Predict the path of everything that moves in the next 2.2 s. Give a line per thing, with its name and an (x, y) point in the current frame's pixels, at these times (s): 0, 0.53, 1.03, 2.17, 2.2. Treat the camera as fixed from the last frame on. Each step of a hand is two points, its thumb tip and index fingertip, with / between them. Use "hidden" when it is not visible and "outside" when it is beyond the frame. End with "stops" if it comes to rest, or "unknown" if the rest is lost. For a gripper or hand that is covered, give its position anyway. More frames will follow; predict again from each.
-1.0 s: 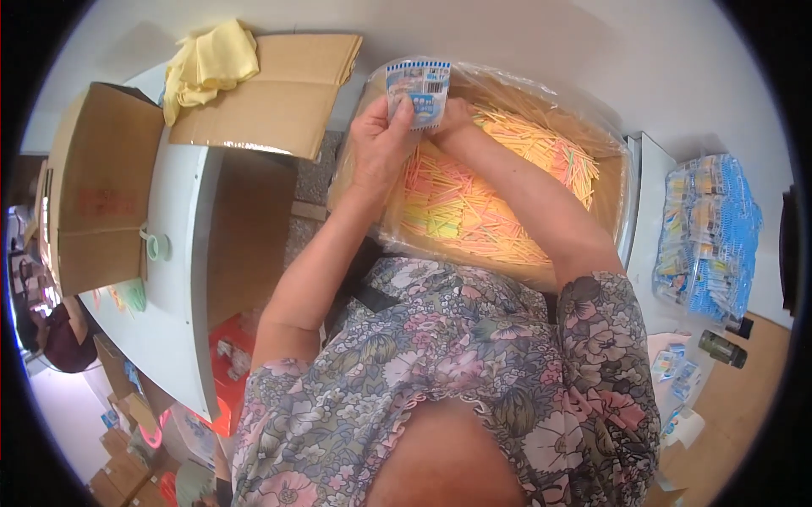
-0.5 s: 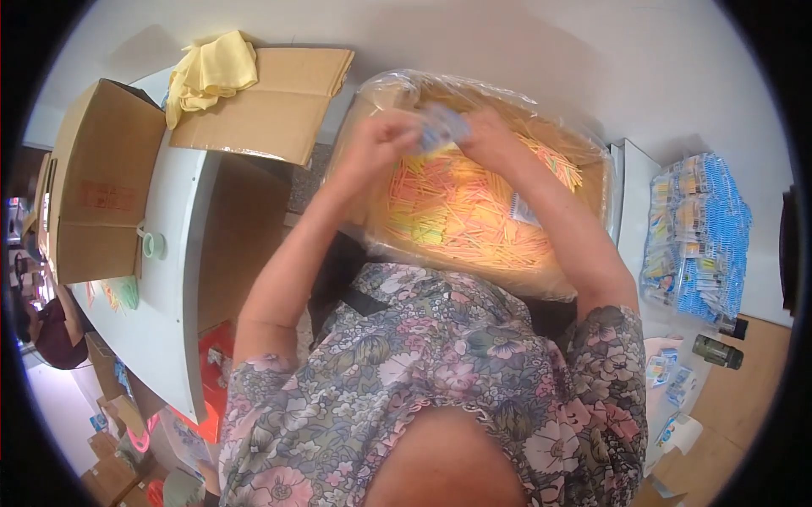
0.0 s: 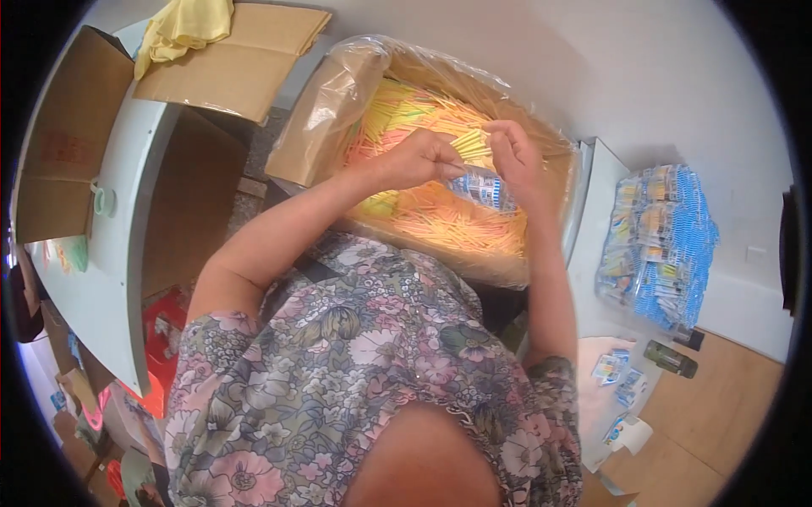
small clear bag with blue print: (464, 170) (465, 171) (466, 209) (481, 185) (480, 185)
bunch of yellow sticks: (475, 142) (493, 161) (507, 177) stops
left hand: (456, 176)/(460, 172) (463, 165)/(468, 166) (469, 191)/(466, 202) (463, 179)/(471, 173) (463, 181)/(471, 174)
right hand: (480, 142)/(479, 138) (485, 210)/(491, 215) (486, 174)/(490, 184) (514, 149)/(512, 158) (512, 147)/(511, 157)

